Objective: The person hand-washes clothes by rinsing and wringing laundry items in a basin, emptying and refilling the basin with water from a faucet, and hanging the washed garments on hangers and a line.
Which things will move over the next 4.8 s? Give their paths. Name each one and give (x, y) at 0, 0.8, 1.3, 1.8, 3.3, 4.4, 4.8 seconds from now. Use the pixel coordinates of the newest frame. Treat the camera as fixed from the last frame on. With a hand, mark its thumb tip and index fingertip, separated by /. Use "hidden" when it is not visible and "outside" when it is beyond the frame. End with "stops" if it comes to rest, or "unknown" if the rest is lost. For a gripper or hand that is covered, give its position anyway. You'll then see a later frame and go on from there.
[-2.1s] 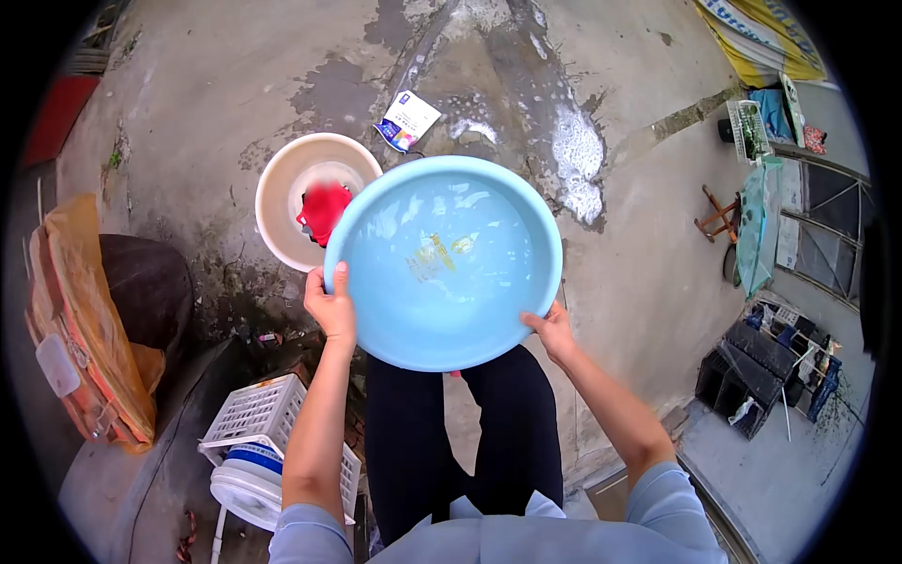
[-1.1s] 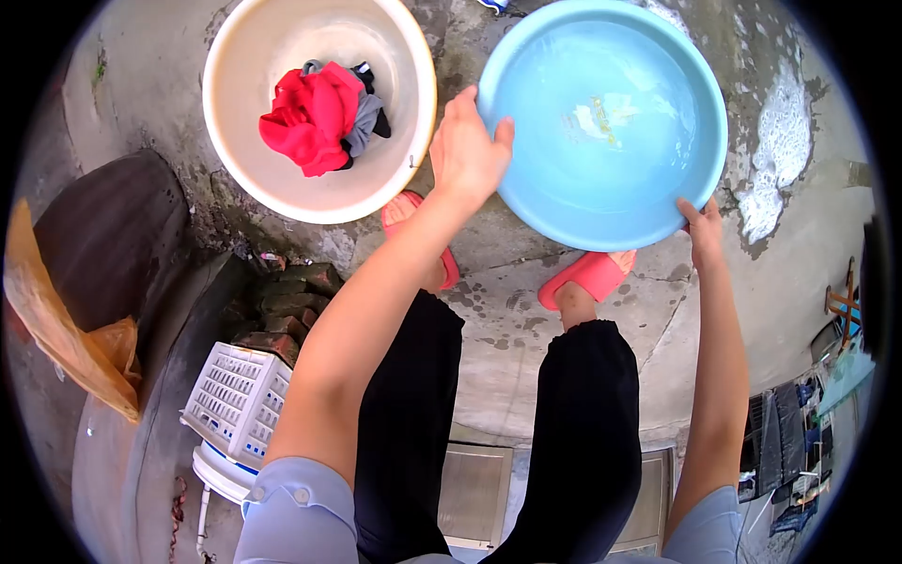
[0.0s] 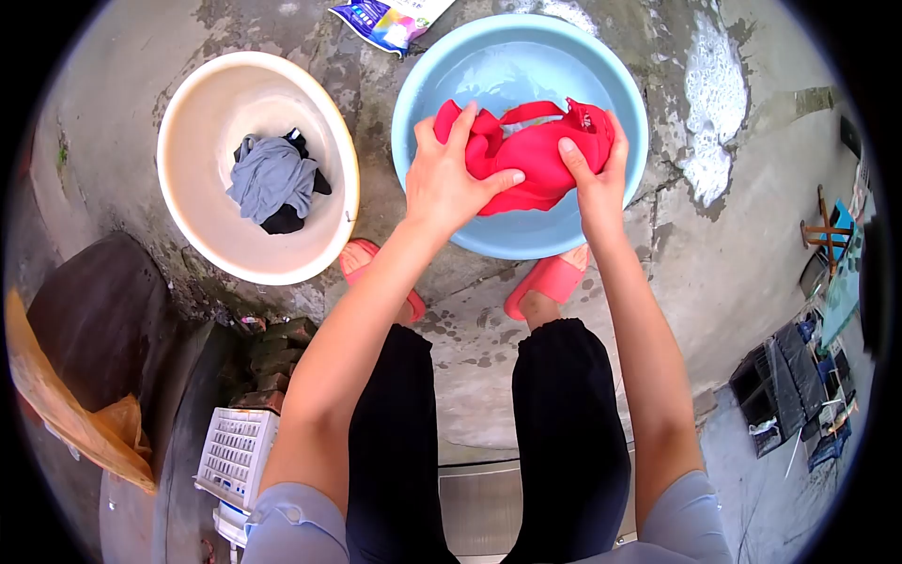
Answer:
red bra: (527, 158) (518, 158) (506, 150) (503, 149) (520, 174) (497, 170) (495, 183)
left hand: (510, 182)/(474, 116) (491, 146)/(520, 148) (497, 183)/(484, 144) (471, 118)/(504, 128) (464, 128)/(513, 140) (453, 117)/(505, 130) (493, 139)/(514, 148)
right hand: (559, 143)/(593, 115) (473, 200)/(495, 204) (533, 146)/(559, 109) (504, 187)/(517, 171) (464, 206)/(482, 201) (497, 210)/(510, 200) (485, 163)/(507, 175)

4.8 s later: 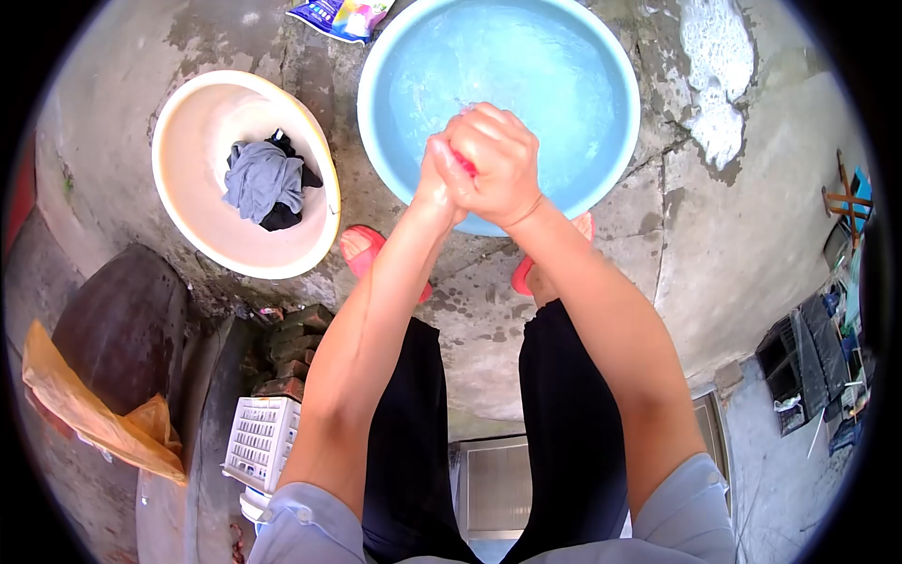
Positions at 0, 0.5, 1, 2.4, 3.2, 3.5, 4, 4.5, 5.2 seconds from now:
red bra: (464, 162) (525, 156) (488, 167) (524, 102) (479, 151) (471, 352) (604, 294) (641, 375) (629, 364)
left hand: (454, 116)/(485, 122) (476, 164)/(472, 152) (468, 168)/(475, 173) (455, 146)/(439, 122) (421, 139)/(481, 153) (473, 214)/(514, 205) (593, 361)/(605, 305) (599, 428)/(753, 350) (675, 432)/(663, 398)
right hand: (434, 147)/(461, 155) (523, 97)/(561, 102) (534, 146)/(529, 113) (480, 98)/(508, 69) (505, 211)/(529, 203) (506, 444)/(566, 456) (650, 215)/(657, 151) (732, 335)/(645, 275) (617, 417)/(632, 388)

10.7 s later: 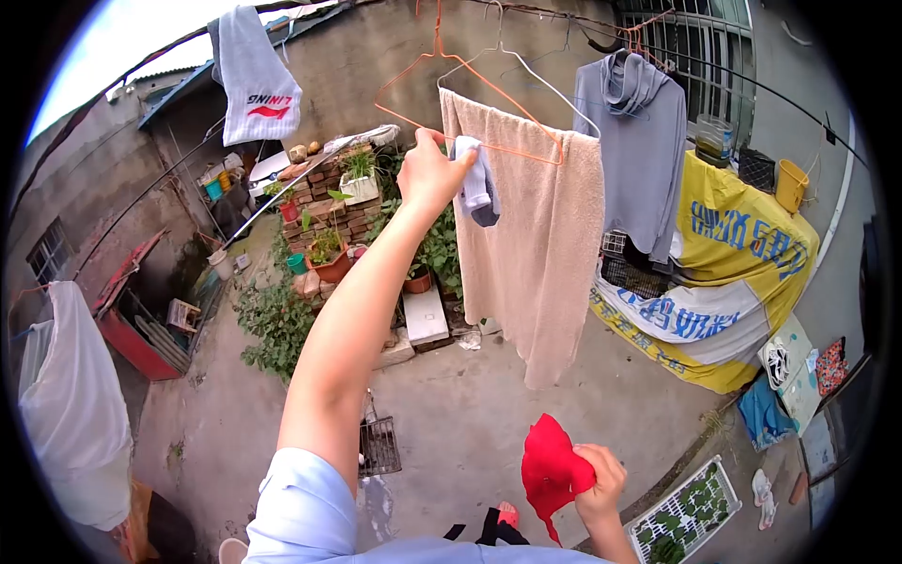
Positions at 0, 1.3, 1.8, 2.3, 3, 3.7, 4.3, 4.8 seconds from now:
red bra: (554, 471) hidden hidden (459, 413) (504, 310) (448, 106) (388, 208) (355, 230)
white and grey sock with red logo: (476, 180) hidden hidden (141, 136) (153, 186) stops
orange wire hanger: (468, 107) (468, 107) (468, 107) (468, 107) (444, 106) (348, 134) (349, 125) (380, 145)

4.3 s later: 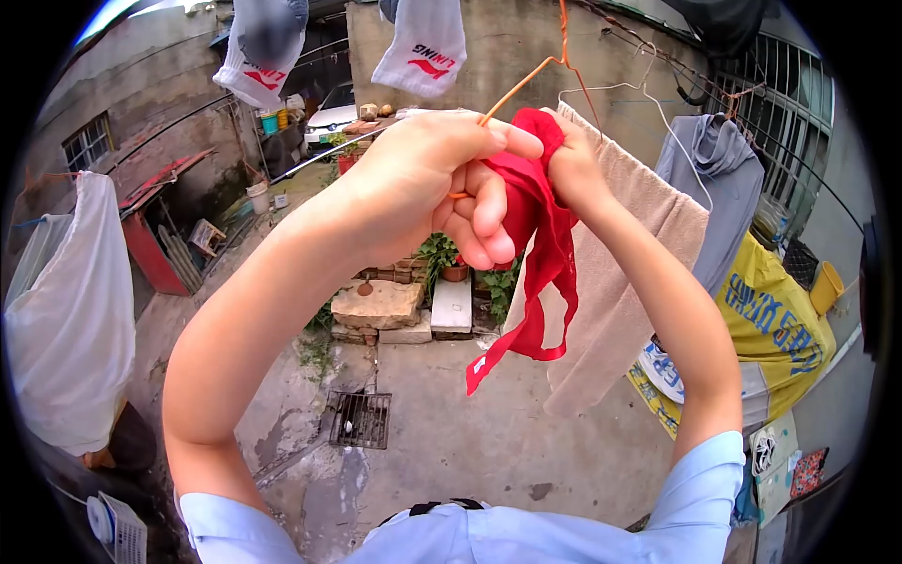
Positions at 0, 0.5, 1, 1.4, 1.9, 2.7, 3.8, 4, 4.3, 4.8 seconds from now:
red bra: (533, 204) (504, 216) (495, 225) (465, 229) (465, 296) (496, 310) (238, 488) (238, 488) hidden hidden
orange wire hanger: (544, 110) (528, 136) (520, 147) (520, 147) (563, 150) hidden hidden hidden hidden hidden
left hand: (500, 124)/(531, 158) (444, 165)/(473, 198) (437, 150)/(446, 121) (399, 139)/(407, 125) (443, 307)/(445, 290) (355, 538)/(348, 526) unknown
right hand: (530, 131)/(516, 123) (498, 148)/(482, 163) (508, 181)/(494, 176) (504, 209)/(487, 185) (571, 186)/(547, 180) (534, 208)/(538, 195) outside outside outside/(190, 562) outside/(189, 563)

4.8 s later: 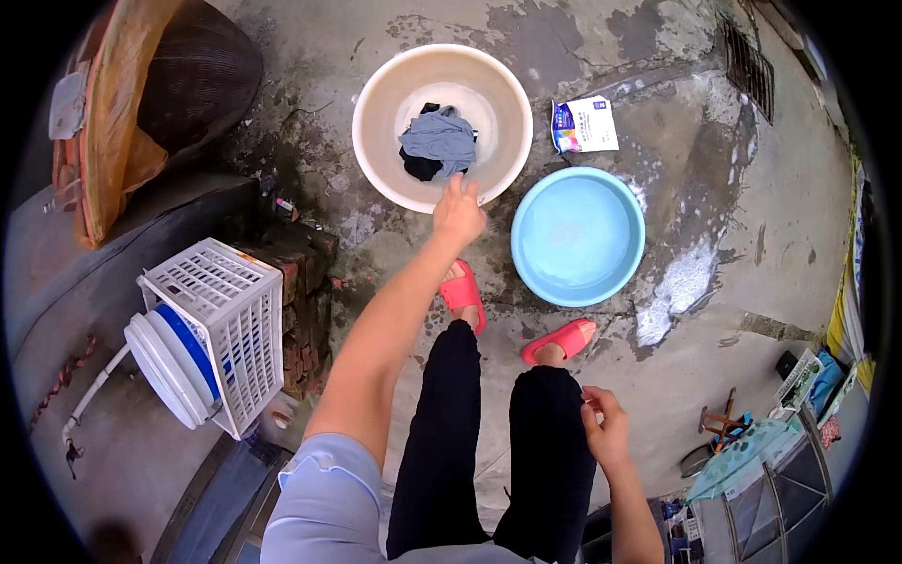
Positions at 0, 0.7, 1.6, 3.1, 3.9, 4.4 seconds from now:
grey garment: (438, 140) (504, 204) (579, 239) (585, 247) (592, 252) (612, 281)
left hand: (479, 212)/(476, 185) (508, 233)/(506, 211) (560, 208)/(569, 223) (577, 234)/(584, 241) (568, 235)/(570, 238) (593, 330)/(605, 320)
right hand: (587, 407)/(589, 390) (560, 290)/(560, 271) (570, 257)/(579, 256) (581, 255)/(584, 259) (612, 292)/(610, 278) (617, 333)/(622, 325)

